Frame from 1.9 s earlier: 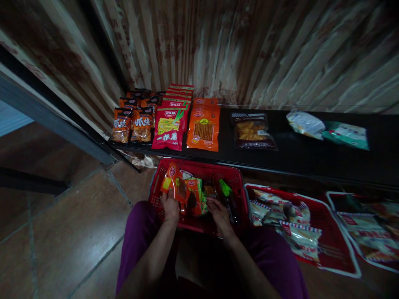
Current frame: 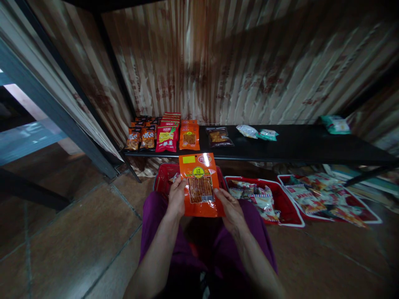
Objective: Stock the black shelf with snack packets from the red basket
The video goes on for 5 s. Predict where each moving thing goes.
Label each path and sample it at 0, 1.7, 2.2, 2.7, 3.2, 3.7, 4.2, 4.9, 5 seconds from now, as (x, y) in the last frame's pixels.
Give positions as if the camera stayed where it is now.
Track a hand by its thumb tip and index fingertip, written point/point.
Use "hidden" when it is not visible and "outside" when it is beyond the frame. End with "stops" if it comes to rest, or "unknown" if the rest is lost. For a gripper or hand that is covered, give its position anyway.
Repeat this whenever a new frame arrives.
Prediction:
orange packet of snack sticks: (200, 185) (202, 190) (203, 191) (203, 192) (204, 192) (205, 191) (203, 193) (204, 181) (202, 181)
left hand: (189, 178)/(188, 175) (188, 182)/(187, 179) (189, 183)/(189, 181) (190, 183)/(192, 182) (191, 183)/(193, 183) (191, 181)/(191, 180) (188, 179)/(189, 178) (194, 187)/(196, 181) (192, 186)/(193, 180)
right hand: (214, 189)/(213, 189) (216, 180)/(217, 178) (214, 182)/(216, 181) (215, 182)/(217, 180) (216, 182)/(218, 180) (217, 181)/(219, 179) (215, 183)/(217, 180) (216, 172)/(218, 170) (214, 174)/(216, 171)

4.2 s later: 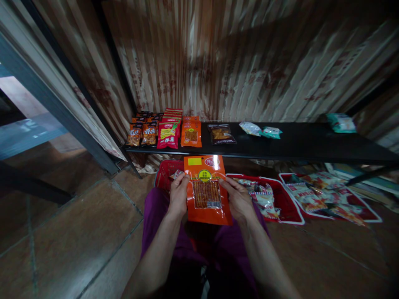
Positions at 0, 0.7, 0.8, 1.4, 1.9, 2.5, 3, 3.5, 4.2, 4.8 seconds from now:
orange packet of snack sticks: (206, 189) (207, 178) (205, 177) (195, 170) (197, 169) (206, 170) (208, 179) (204, 184) (205, 188) (205, 190)
left hand: (192, 176)/(192, 175) (197, 183)/(199, 177) (195, 182)/(196, 176) (187, 177)/(187, 172) (192, 179)/(192, 173) (213, 195)/(212, 180) (188, 177)/(187, 172) (189, 177)/(189, 178) (190, 179)/(191, 181) (188, 175)/(189, 174)
right hand: (219, 180)/(221, 177) (220, 169)/(222, 167) (218, 171)/(219, 167) (211, 186)/(210, 180) (211, 181)/(213, 167) (211, 178)/(209, 173) (218, 180)/(217, 176) (214, 185)/(212, 182) (216, 183)/(215, 180) (217, 182)/(213, 179)

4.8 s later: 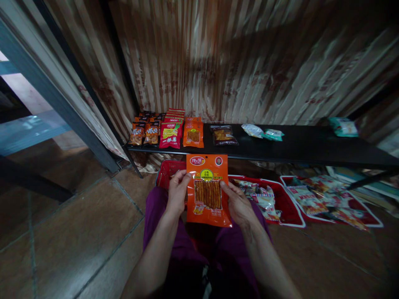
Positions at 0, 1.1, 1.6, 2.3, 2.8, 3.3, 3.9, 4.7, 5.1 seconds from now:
orange packet of snack sticks: (208, 189) (210, 187) (210, 186) (199, 173) (200, 171) (207, 166) (206, 166) (199, 162) (192, 170)
left hand: (192, 174)/(192, 173) (196, 180)/(198, 181) (201, 183)/(203, 180) (190, 173)/(190, 170) (191, 174)/(190, 169) (200, 186)/(197, 167) (199, 187)/(197, 168) (206, 181)/(198, 166) (190, 175)/(192, 172)
right hand: (220, 182)/(216, 179) (222, 180)/(220, 178) (223, 178)/(221, 177) (211, 194)/(209, 178) (213, 195)/(212, 173) (217, 189)/(222, 170) (217, 190)/(221, 171) (213, 190)/(209, 173) (194, 202)/(190, 186)

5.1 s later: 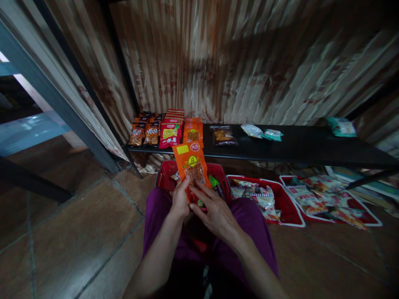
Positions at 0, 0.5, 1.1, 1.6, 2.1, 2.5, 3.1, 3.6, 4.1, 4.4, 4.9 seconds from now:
orange packet of snack sticks: (193, 170) (204, 183) (209, 189) (207, 189) (206, 188) (206, 184) (199, 178) (197, 174) (208, 173) (213, 176) (209, 178)
left hand: (190, 175)/(192, 172) (193, 183)/(198, 179) (197, 187)/(202, 186) (195, 187)/(199, 185) (194, 185)/(199, 183) (195, 184)/(197, 180) (191, 179)/(193, 175) (194, 180)/(196, 174) (198, 182)/(204, 174) (192, 181)/(192, 176) (199, 181)/(200, 178)
right hand: (194, 202)/(190, 186) (224, 176)/(225, 168) (226, 177)/(225, 176) (222, 178)/(221, 174) (219, 180)/(218, 176) (217, 179)/(217, 172) (214, 183)/(218, 169) (207, 187)/(204, 175) (209, 186)/(207, 174) (221, 181)/(218, 180) (220, 182)/(215, 181)

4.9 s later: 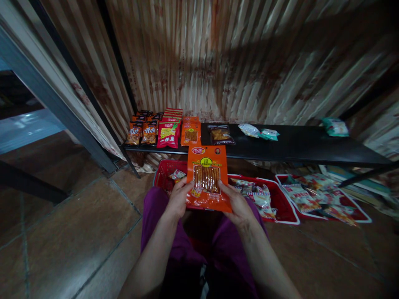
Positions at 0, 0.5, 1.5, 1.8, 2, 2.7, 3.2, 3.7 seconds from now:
orange packet of snack sticks: (207, 177) (202, 171) (203, 170) (204, 170) (204, 170) (201, 171) (196, 171) (194, 163)
left hand: (197, 181)/(197, 177) (193, 178)/(193, 175) (198, 185)/(197, 176) (201, 188)/(198, 175) (201, 186)/(198, 174) (199, 183)/(196, 173) (193, 180)/(192, 172) (191, 169)/(190, 164)
right hand: (217, 181)/(212, 180) (211, 189)/(209, 179) (212, 190)/(211, 181) (212, 189)/(212, 180) (212, 187)/(211, 178) (209, 183)/(206, 178) (204, 180)/(202, 178) (201, 170)/(201, 169)

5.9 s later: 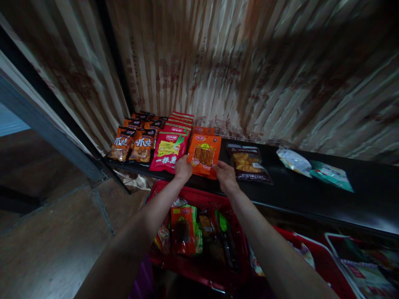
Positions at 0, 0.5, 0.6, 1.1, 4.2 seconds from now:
left hand: (193, 164)/(192, 156) (188, 167)/(191, 158) (189, 167)/(193, 161) (198, 173)/(200, 164) unknown
right hand: (212, 165)/(210, 162) (213, 168)/(213, 163) (212, 169)/(215, 162) (208, 162)/(210, 150) unknown

